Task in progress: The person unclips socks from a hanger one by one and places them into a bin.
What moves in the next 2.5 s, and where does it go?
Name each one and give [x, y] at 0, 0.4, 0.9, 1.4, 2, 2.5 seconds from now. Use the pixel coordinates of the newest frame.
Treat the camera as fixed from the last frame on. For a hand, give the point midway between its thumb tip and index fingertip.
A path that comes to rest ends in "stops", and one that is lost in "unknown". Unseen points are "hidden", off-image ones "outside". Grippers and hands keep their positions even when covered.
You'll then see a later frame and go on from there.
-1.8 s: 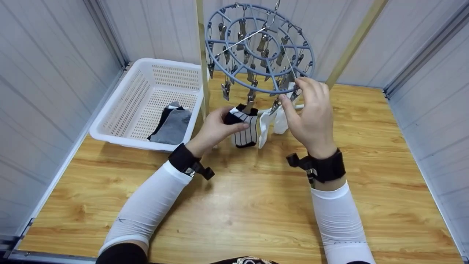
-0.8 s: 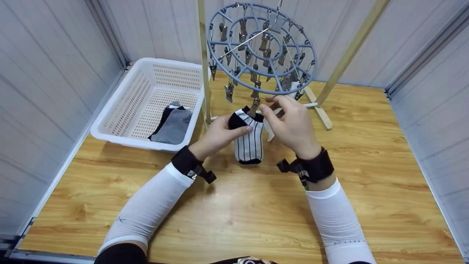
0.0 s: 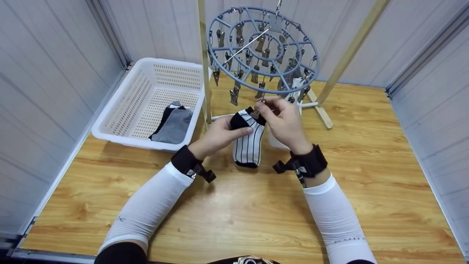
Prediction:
black and white striped sock: [248, 139] [248, 138] [247, 139] [245, 139] [239, 141] [232, 140]
left hand: [249, 127] [249, 127] [248, 129] [246, 130] [243, 131] [236, 131]

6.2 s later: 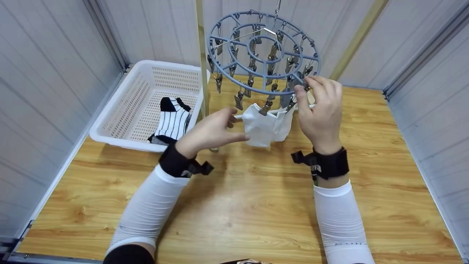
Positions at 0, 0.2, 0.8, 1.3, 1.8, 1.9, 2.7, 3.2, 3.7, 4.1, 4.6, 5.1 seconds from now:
white sock: [257, 126] [259, 127] [249, 129] [246, 132] [246, 133] [246, 134] [246, 136] [247, 137] [248, 138] [248, 139] [247, 141] [242, 142]
left hand: [241, 122] [246, 119] [248, 120] [245, 123] [246, 123] [246, 124] [249, 126] [249, 126] [251, 127] [251, 128] [250, 132] [245, 133]
right hand: [297, 81] [295, 83] [288, 87] [284, 90] [261, 105] [260, 105] [253, 105] [253, 106] [254, 107] stops

